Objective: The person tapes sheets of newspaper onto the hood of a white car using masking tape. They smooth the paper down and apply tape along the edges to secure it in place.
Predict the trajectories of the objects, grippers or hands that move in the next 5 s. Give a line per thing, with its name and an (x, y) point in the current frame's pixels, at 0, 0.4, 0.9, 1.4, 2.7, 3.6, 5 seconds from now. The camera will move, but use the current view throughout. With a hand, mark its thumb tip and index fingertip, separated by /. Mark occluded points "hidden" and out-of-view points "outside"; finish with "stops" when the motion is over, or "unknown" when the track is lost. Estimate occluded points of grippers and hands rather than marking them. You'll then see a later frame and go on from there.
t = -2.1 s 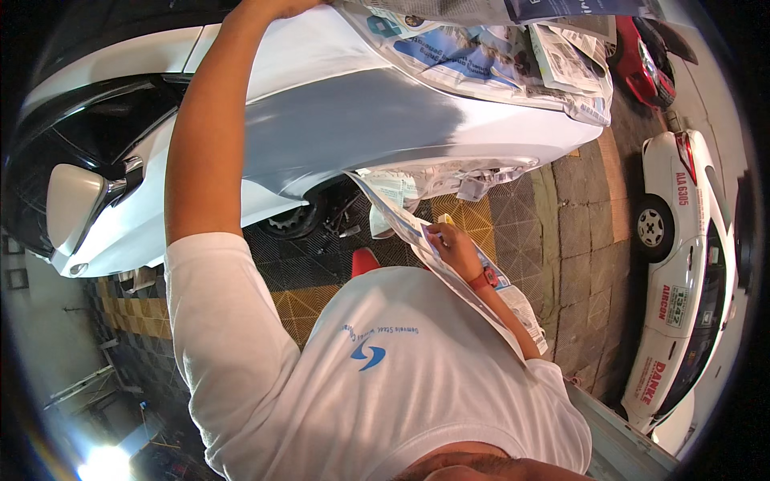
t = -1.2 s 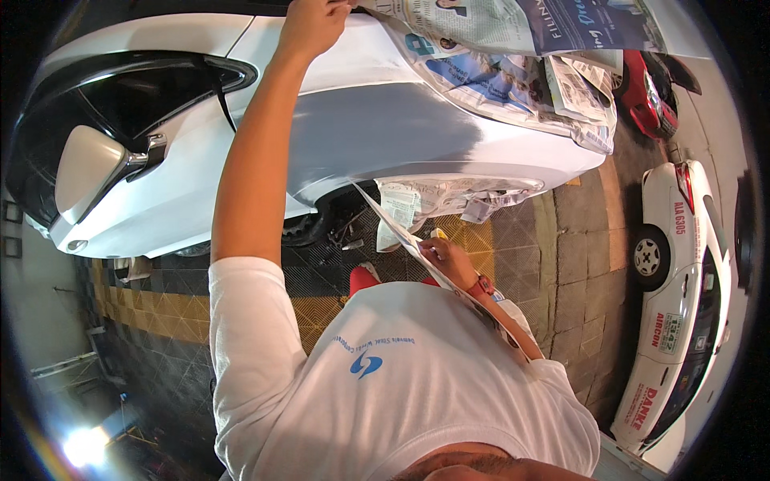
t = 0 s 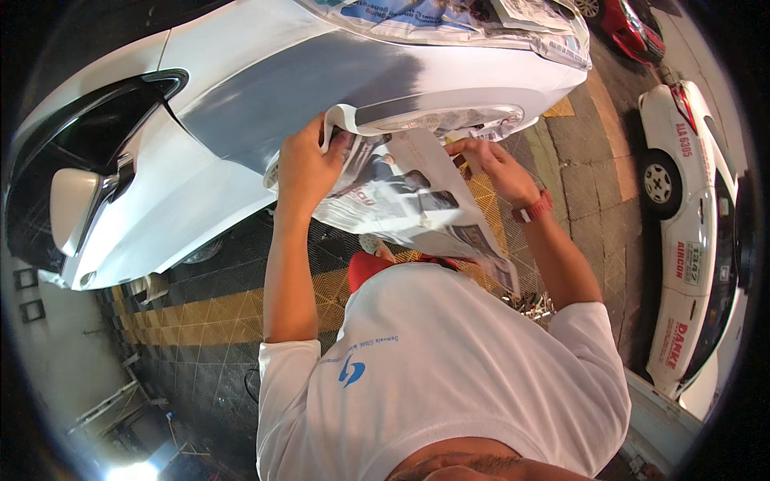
newspaper sheet with MVP@80 banner: (403, 192) (396, 187) (478, 218) (468, 248) (430, 280) (382, 281) (438, 253)
roll of masking tape: (434, 178) (465, 160) (506, 223) (495, 223) (452, 203) hidden (488, 138)
left hand: (347, 134)/(342, 120) (354, 157)/(340, 145) (446, 197)/(455, 177) (481, 224)/(472, 208) (413, 253)/(411, 230) (322, 333)/(310, 332) (401, 216)/(408, 192)
right hand: (457, 170)/(443, 150) (453, 185)/(455, 176) (500, 251)/(506, 199) (488, 250)/(491, 205) (435, 227)/(450, 213) (424, 166)/(402, 138) (475, 168)/(453, 127)

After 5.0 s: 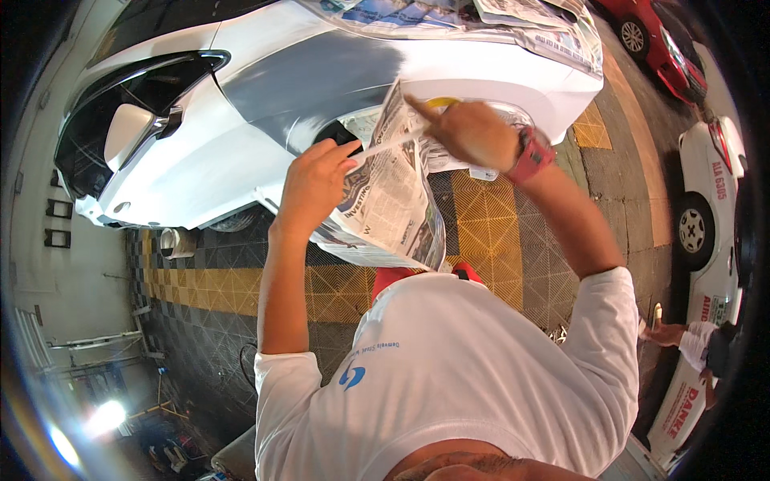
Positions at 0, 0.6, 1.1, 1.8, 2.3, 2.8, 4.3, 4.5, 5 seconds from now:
newspaper sheet with MVP@80 banner: (385, 204) (408, 184) (432, 183) (479, 180) (479, 131) outside (194, 2) (200, 1) (210, 0)
roll of masking tape: (443, 107) (443, 97) (443, 89) (539, 141) (613, 202) outside outside outside outside
left hand: (351, 162)/(358, 142) (338, 164)/(339, 152) (367, 148)/(350, 124) (441, 152)/(436, 153) (519, 66)/(542, 16) unknown
right hand: (430, 134)/(409, 96) (421, 105)/(405, 89) (406, 146)/(409, 133) (510, 133)/(513, 128) (617, 225)/(635, 211) (246, 83)/(206, 6) (247, 4)/(239, 2) outside outside

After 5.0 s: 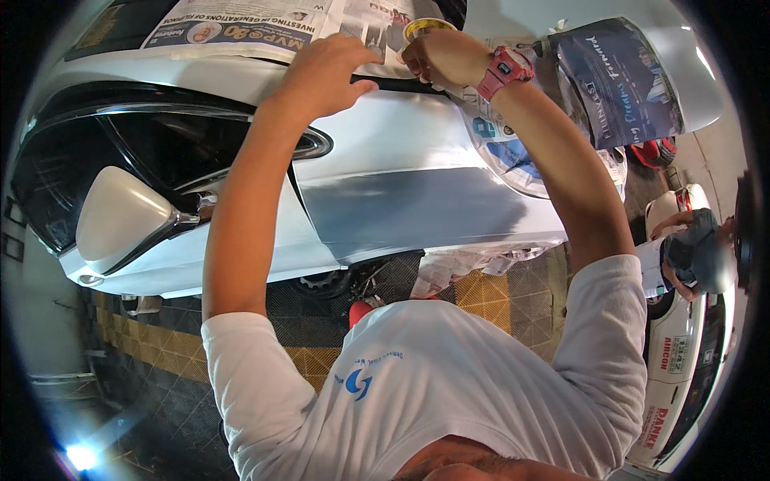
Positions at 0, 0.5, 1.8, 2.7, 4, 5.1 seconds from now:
newspaper sheet with MVP@80 banner: (301, 22) (295, 32) (319, 14) (325, 18) (321, 34) (303, 46)
roll of masking tape: (428, 31) (437, 23) (423, 42) (419, 48) (429, 46) (448, 34)
left hand: (370, 81)/(375, 57) (387, 63)/(392, 58) (336, 62)/(346, 68) (325, 76)/(338, 77) (377, 112)/(382, 94) (412, 112)/(420, 91)
right hand: (421, 68)/(421, 70) (436, 54)/(425, 54) (420, 76)/(420, 78) (425, 85)/(420, 85) (426, 86)/(418, 80) (449, 75)/(438, 74)

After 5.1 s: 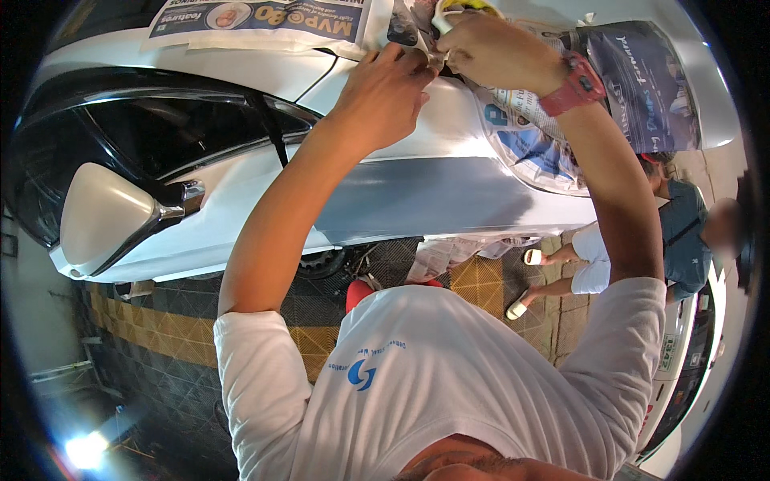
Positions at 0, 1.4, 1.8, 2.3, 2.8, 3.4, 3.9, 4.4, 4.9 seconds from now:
newspaper sheet with MVP@80 banner: (301, 17) (316, 9) outside outside outside outside outside stops
roll of masking tape: (467, 12) hidden outside (576, 99) (506, 139) (498, 129) (507, 142) (425, 167) (384, 193)
left hand: (422, 94)/(432, 71) (437, 91)/(434, 80) (436, 88)/(427, 77) (427, 64)/(436, 39) (435, 62)/(444, 29) (431, 74)/(434, 55) (324, 83)/(334, 52) (398, 156)/(390, 124) (348, 157)/(341, 154)
right hand: (465, 57)/(453, 55) (437, 30)/(438, 26) (460, 38)/(469, 31) (524, 154)/(533, 133) (431, 133)/(466, 100) (428, 100)/(454, 81) (440, 120)/(466, 93) (416, 191)/(434, 129) (388, 213)/(382, 171)

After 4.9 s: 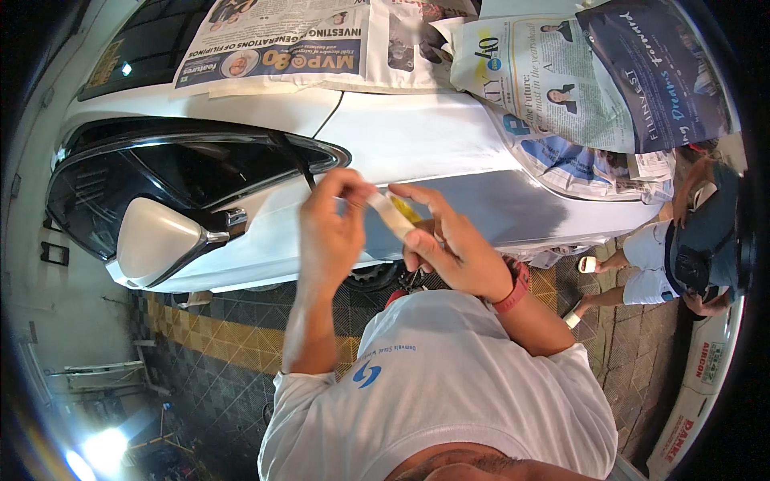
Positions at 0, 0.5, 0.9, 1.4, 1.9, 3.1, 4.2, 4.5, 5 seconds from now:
roll of masking tape: (399, 216) (464, 229) (472, 106) (417, 55) (411, 57) (427, 55) (429, 46) stops
strip of masking tape: (375, 196) (247, 96) (394, 88) (359, 84) (357, 86) (369, 88) (381, 85) (382, 86) (394, 87)
left hand: (364, 185)/(357, 183) (227, 112)/(219, 121) (370, 70)/(350, 63) (348, 80)/(331, 73) (347, 83)/(331, 74) (348, 79)/(360, 37) (357, 78)/(383, 30) (360, 77)/(380, 30) (378, 79)/(397, 27)
right hand: (404, 236)/(397, 195) (429, 275)/(436, 253) (421, 115)/(419, 70) (388, 84)/(376, 79) (390, 90)/(373, 85) (406, 86)/(386, 75) (419, 82)/(403, 85) (425, 85)/(407, 88) (429, 84)/(406, 79)

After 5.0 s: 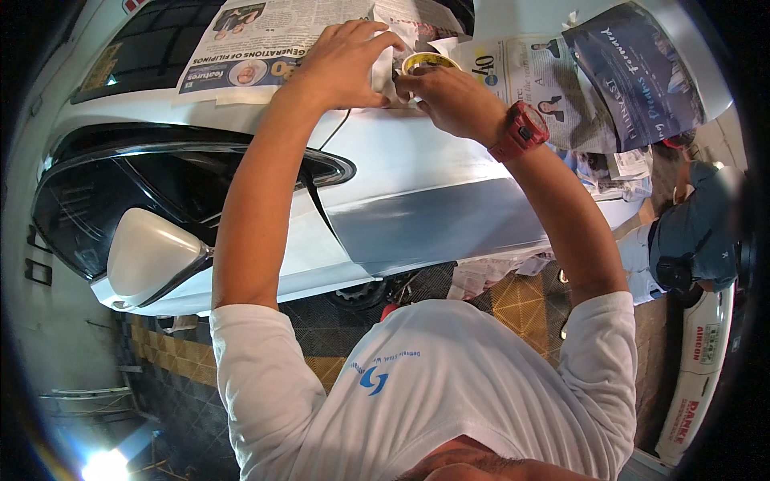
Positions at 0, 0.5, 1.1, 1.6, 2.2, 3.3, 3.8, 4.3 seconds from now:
roll of masking tape: (428, 67) (458, 44) (456, 45) (457, 40) (451, 43) (511, 190) (473, 221) (497, 234)
strip of masking tape: (395, 102) (417, 101) (417, 101) hidden hidden hidden hidden hidden
left hand: (378, 95)/(398, 45) (391, 94)/(405, 44) (395, 96)/(409, 46) (412, 96)/(413, 36) (432, 102)/(413, 35) (455, 139)/(452, 102) (473, 229)/(459, 200) (502, 249)/(483, 215)
right hand: (427, 100)/(405, 95) (441, 97)/(441, 86) (445, 97)/(446, 87) (454, 93)/(454, 86) (454, 91)/(453, 84) (499, 222)/(519, 157) (471, 250)/(485, 182) (492, 267)/(507, 195)

